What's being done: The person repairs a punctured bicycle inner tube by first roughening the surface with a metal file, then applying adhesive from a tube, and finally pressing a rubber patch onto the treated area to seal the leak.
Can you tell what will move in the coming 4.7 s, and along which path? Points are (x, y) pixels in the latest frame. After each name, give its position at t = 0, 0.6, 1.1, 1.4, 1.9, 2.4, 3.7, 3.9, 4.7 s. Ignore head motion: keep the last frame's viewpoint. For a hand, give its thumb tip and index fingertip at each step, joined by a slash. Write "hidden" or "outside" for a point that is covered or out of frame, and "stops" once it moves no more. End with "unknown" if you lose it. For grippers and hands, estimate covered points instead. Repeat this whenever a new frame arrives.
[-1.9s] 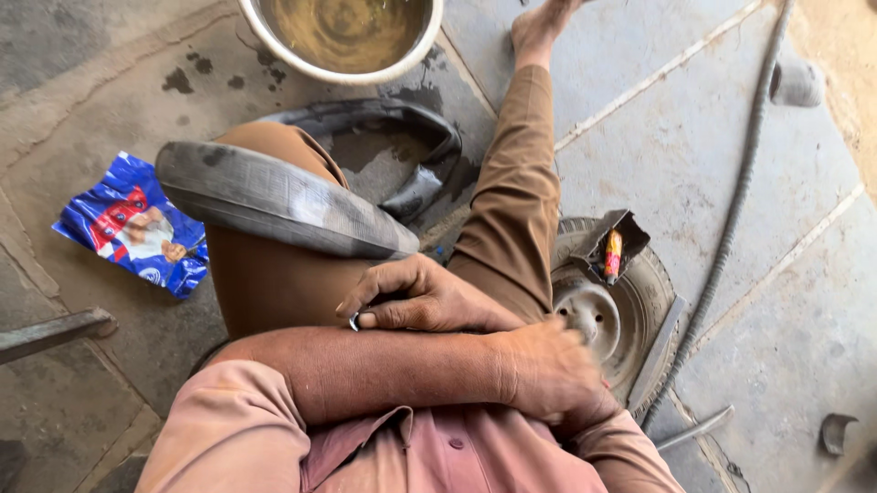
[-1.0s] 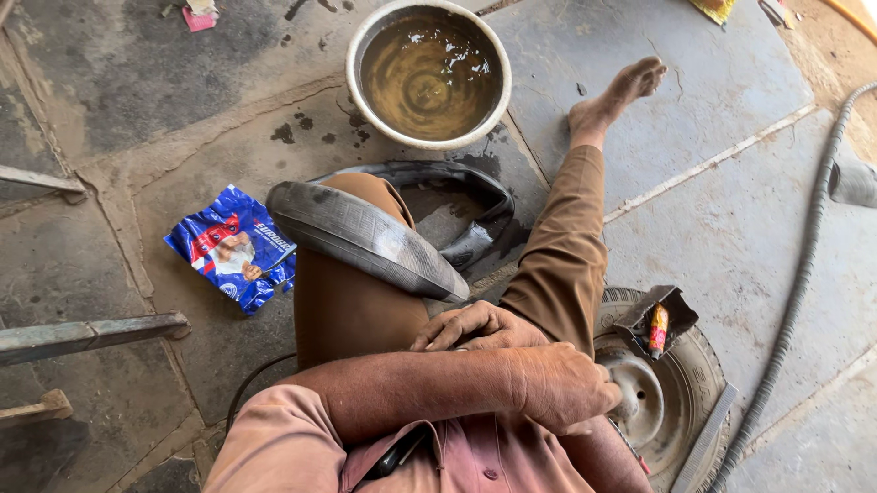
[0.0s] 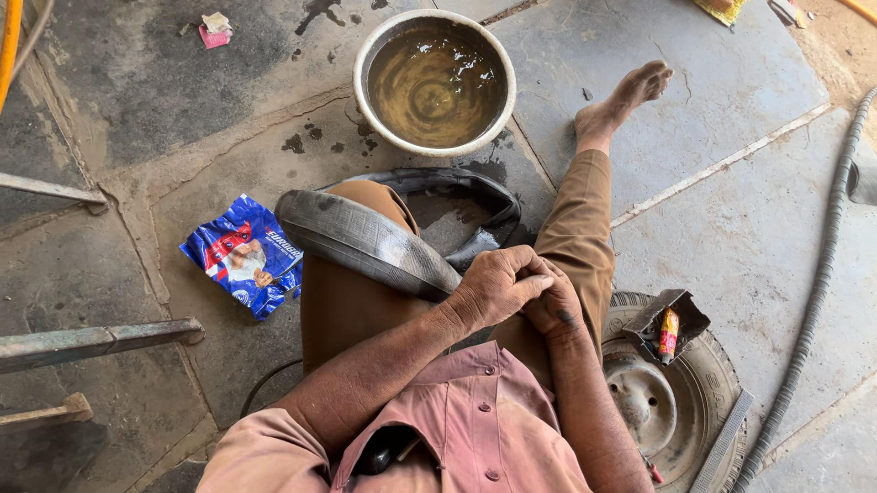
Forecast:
left hand: (550, 281)/(542, 276) (533, 267)/(534, 268) (538, 269)/(537, 265) (550, 273)/(531, 264) (555, 275)/(540, 270) (545, 268)/(541, 269) (540, 248)/(540, 264) (539, 248)/(539, 263) (544, 256)/(547, 245)
right hand: (539, 265)/(523, 261) (537, 269)/(527, 262) (543, 267)/(537, 259) (560, 269)/(554, 263) (562, 271)/(558, 257) (561, 273)/(555, 259) (561, 270)/(557, 257) (561, 269)/(557, 257) (568, 261)/(561, 257)

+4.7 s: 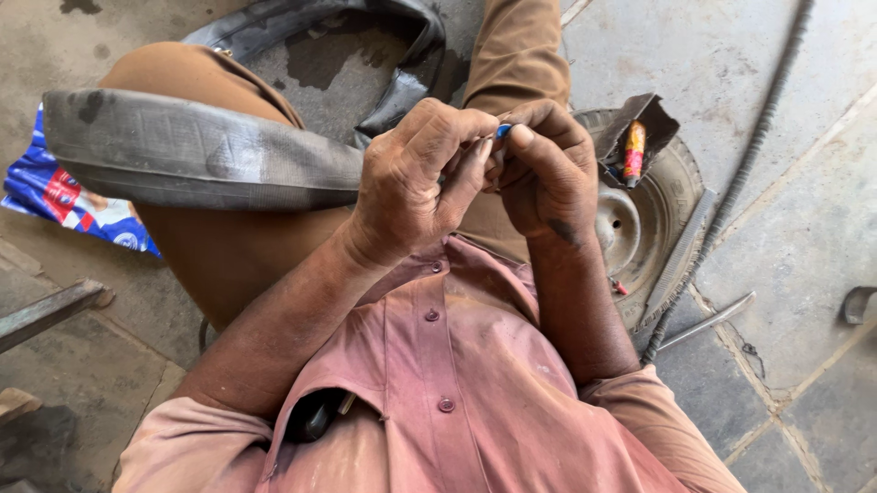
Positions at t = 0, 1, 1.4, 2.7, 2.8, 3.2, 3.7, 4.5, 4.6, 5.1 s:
small black rubber patch: (502, 131) (475, 130) (475, 130) (488, 140) (486, 140) (488, 141) (485, 138) stops
blue patch backing film: (503, 131) (478, 130) (476, 131) (489, 137) (488, 139) (490, 140) (487, 137) stops
left hand: (487, 139)/(489, 123) (466, 143)/(468, 124) (464, 144)/(460, 128) (475, 145)/(478, 138) (472, 142)/(476, 139) (459, 135)/(462, 145) (465, 134)/(472, 133) (461, 130)/(463, 135) stops
right hand: (524, 132)/(513, 128) (498, 136)/(484, 138) (503, 132)/(487, 135) (509, 135)/(498, 131) (509, 136)/(497, 132) (513, 137)/(503, 133) (508, 135)/(502, 131) (485, 142)/(489, 130) (492, 141)/(486, 132) (495, 138)/(484, 134)

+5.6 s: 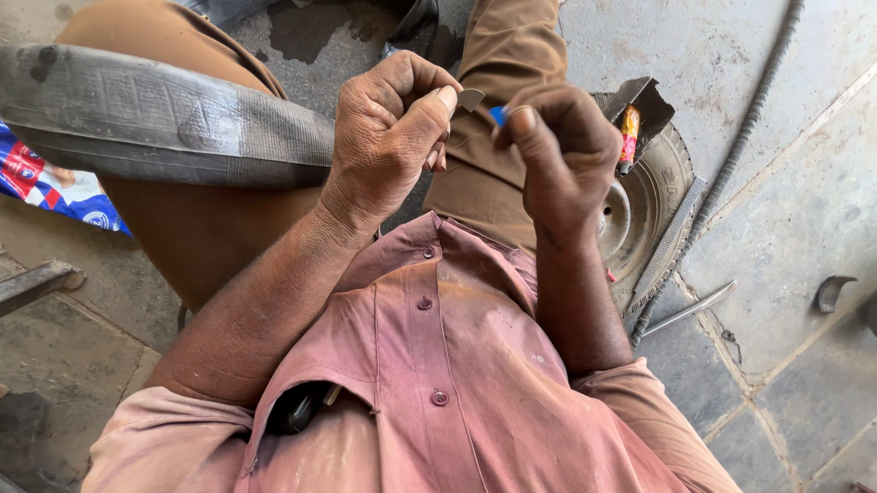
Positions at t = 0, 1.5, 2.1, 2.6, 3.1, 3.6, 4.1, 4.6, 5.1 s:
small black rubber patch: (470, 99) (472, 107) (502, 94) (487, 103) (484, 109) (475, 122) (470, 133) (484, 152) (490, 120)
left hand: (448, 94)/(453, 102) (452, 101)/(458, 110) (465, 100)/(467, 100) (475, 118)/(471, 116) (472, 122)/(459, 122) (470, 138)/(462, 130) (464, 145)/(458, 133) (476, 168)/(460, 162) (307, 256)/(296, 252)
right hand: (516, 115)/(521, 114) (471, 118)/(482, 122) (512, 110)/(520, 100) (506, 116)/(504, 111) (495, 121)/(503, 105) (483, 132)/(489, 112) (479, 146)/(484, 127) (496, 154)/(501, 141) (499, 132)/(503, 117)

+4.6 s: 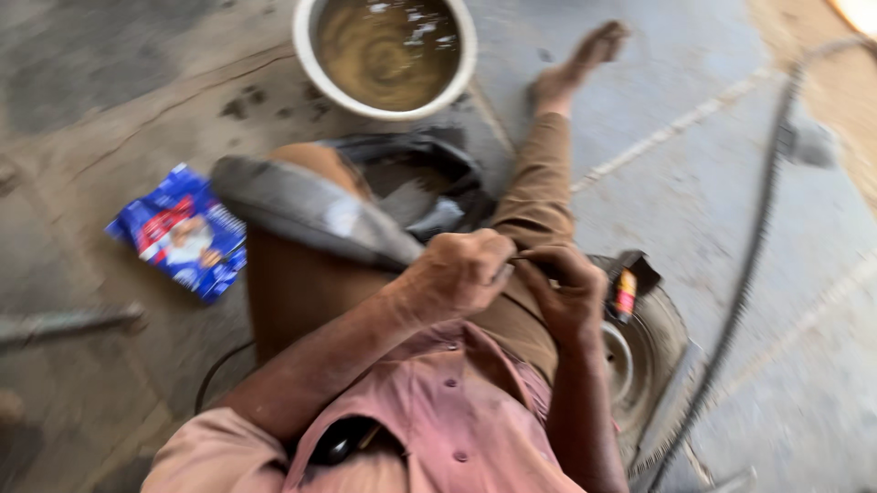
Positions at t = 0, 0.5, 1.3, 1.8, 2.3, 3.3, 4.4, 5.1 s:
grey rubber inner tube: (329, 215) (329, 215) (325, 205) (338, 208) (337, 211) (336, 211) (352, 208) (358, 190)
small black rubber patch: (518, 256) (524, 236) (515, 222) (410, 156) (410, 174) (407, 170) (419, 168) (410, 163)
left hand: (511, 265)/(501, 258) (384, 302)/(375, 298) (291, 197)/(257, 233) (311, 212)/(274, 249) (318, 206)/(303, 244) (278, 212)/(301, 199) (321, 201)/(295, 240) (308, 175)/(302, 228)
right hand: (525, 261)/(530, 252) (529, 245)/(533, 235) (523, 230)/(524, 221) (424, 164)/(426, 162) (423, 180)/(422, 179) (418, 178)/(418, 176) (431, 178)/(427, 177) (423, 176)/(422, 175)

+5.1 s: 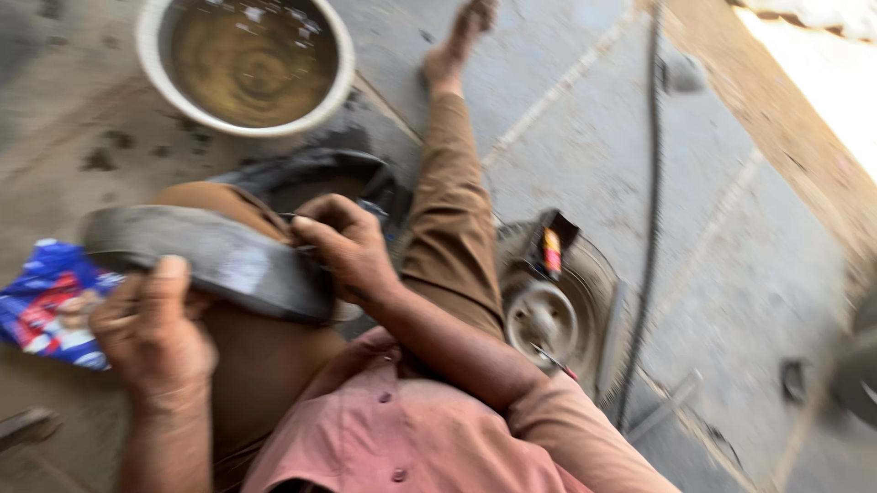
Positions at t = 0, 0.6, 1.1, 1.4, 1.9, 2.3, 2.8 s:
grey rubber inner tube: (230, 263) (226, 276) (196, 274) (204, 272) (207, 261) (223, 265) (225, 270)
small black rubber patch: (286, 216) (277, 218) (268, 220) (261, 221) hidden hidden hidden
left hand: (168, 265)/(179, 320) (174, 281)/(198, 318) (241, 304)/(197, 292) (242, 308)/(201, 287) (253, 306)/(220, 286) (263, 306)/(241, 289) (263, 301)/(243, 299)
right hand: (304, 225)/(303, 224) (306, 232)/(307, 230) (278, 221)/(284, 217) (270, 220)/(279, 219) (242, 207)/(245, 200) (259, 205)/(264, 211) (254, 217)/(260, 218)

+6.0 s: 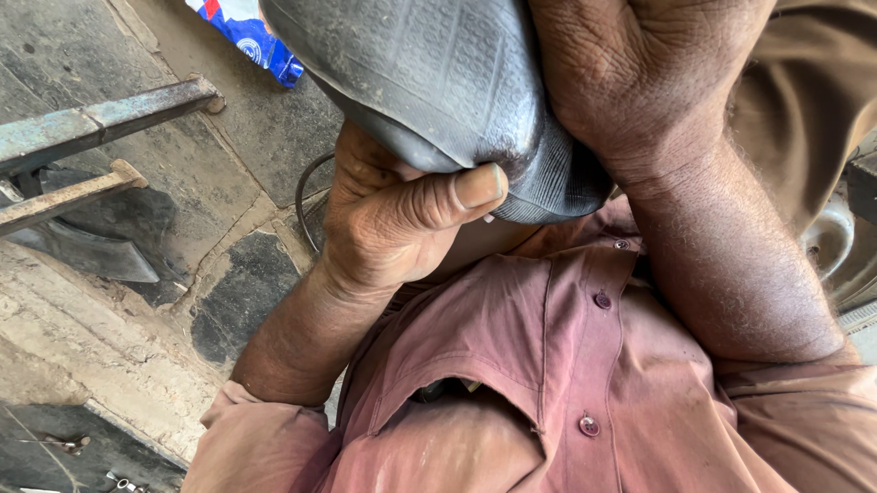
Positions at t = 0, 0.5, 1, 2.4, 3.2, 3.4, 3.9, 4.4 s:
grey rubber inner tube: (459, 89) (462, 95) (462, 94) (497, 79) (505, 93) (500, 102) (466, 115) (461, 105)
left hand: (483, 184)/(426, 202) (528, 213)/(498, 150) (516, 201)/(480, 152) (538, 191)/(521, 144) (530, 195)/(511, 149) (516, 205)/(507, 178) (508, 206)/(454, 243) (494, 199)/(482, 99)

